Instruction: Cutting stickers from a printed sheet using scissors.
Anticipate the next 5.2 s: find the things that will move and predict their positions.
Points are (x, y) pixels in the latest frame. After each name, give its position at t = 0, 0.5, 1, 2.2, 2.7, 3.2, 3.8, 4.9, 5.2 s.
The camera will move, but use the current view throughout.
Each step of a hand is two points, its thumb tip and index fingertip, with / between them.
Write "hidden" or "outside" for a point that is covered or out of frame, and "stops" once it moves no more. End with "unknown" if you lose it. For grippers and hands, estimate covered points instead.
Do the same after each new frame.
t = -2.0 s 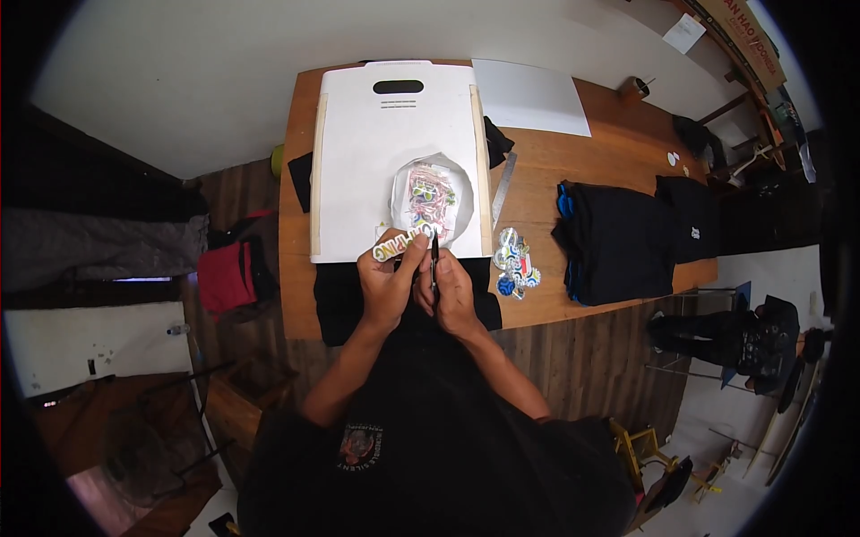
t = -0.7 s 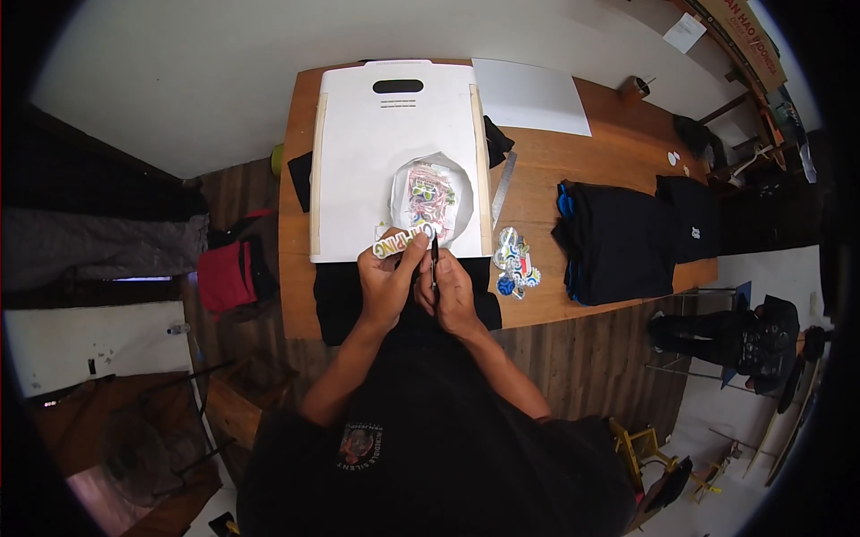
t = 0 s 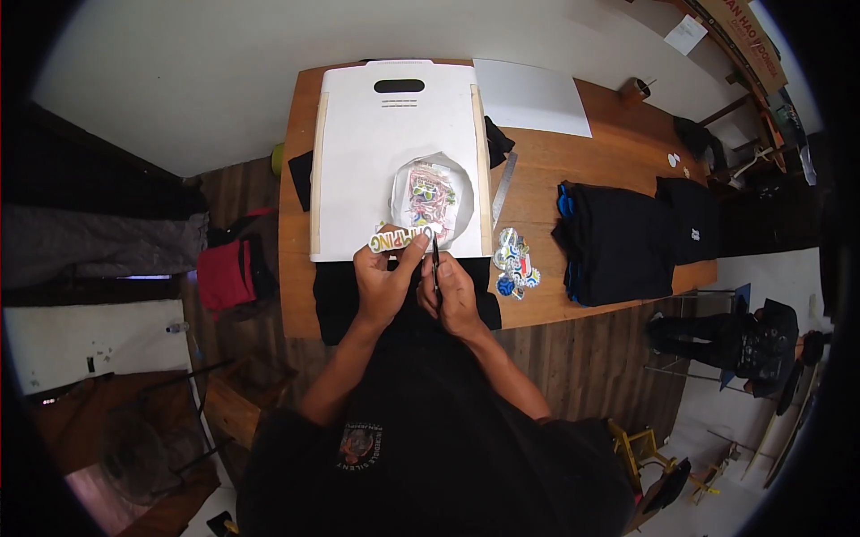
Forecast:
small black scissors: hidden (435, 263) hidden (437, 261) (438, 262) (438, 263) (460, 248) (433, 261) (432, 261)
left hand: (413, 237)/(414, 240) (414, 237)/(414, 241) (412, 239)/(416, 240) (414, 235)/(413, 239) (413, 240)/(415, 241) (416, 238)/(412, 238) (421, 255)/(413, 250) (408, 234)/(407, 237) (410, 234)/(406, 235)

